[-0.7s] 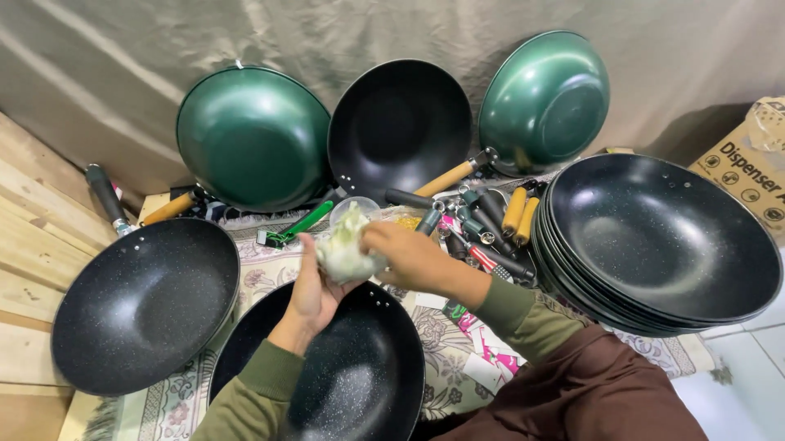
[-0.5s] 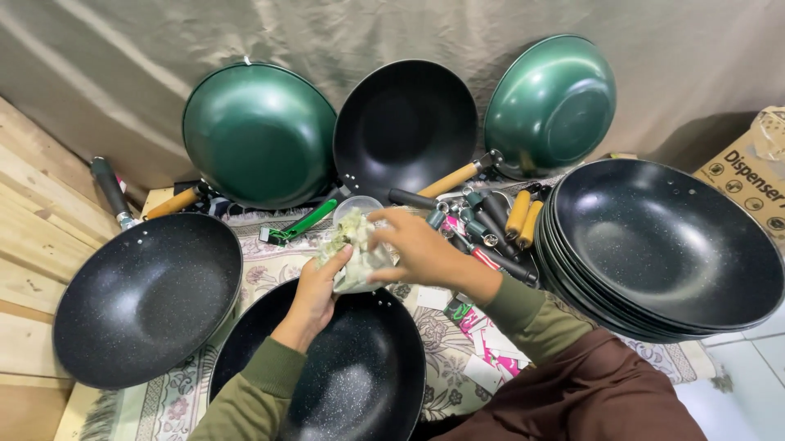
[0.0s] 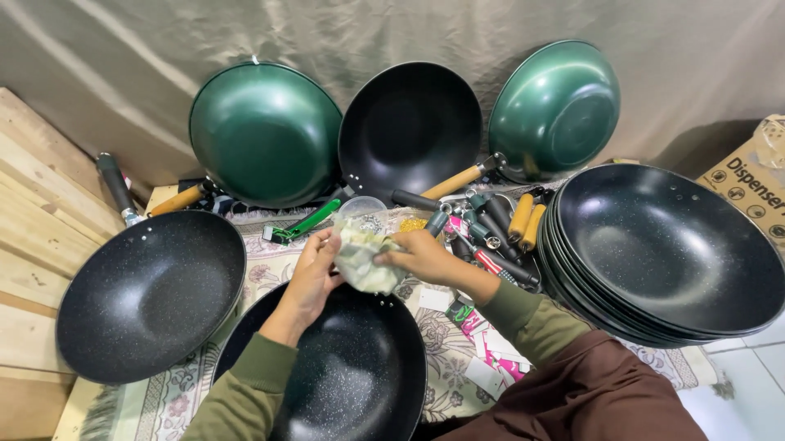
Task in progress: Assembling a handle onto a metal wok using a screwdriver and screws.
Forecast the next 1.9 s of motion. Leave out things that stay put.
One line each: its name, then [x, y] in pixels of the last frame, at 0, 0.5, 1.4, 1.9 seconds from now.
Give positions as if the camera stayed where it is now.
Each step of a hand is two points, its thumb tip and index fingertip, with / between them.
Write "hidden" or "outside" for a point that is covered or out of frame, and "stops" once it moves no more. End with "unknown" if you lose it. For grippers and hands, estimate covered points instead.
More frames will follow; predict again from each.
crumpled whitish cloth: [367, 258] [367, 254] [361, 243] [434, 188]
left hand: [341, 232]/[341, 229] [386, 268]/[367, 244] [370, 255]/[357, 246] [405, 291]/[385, 256]
right hand: [379, 262]/[385, 264] [369, 254]/[374, 261] [362, 240]/[357, 233] [434, 199]/[443, 186]

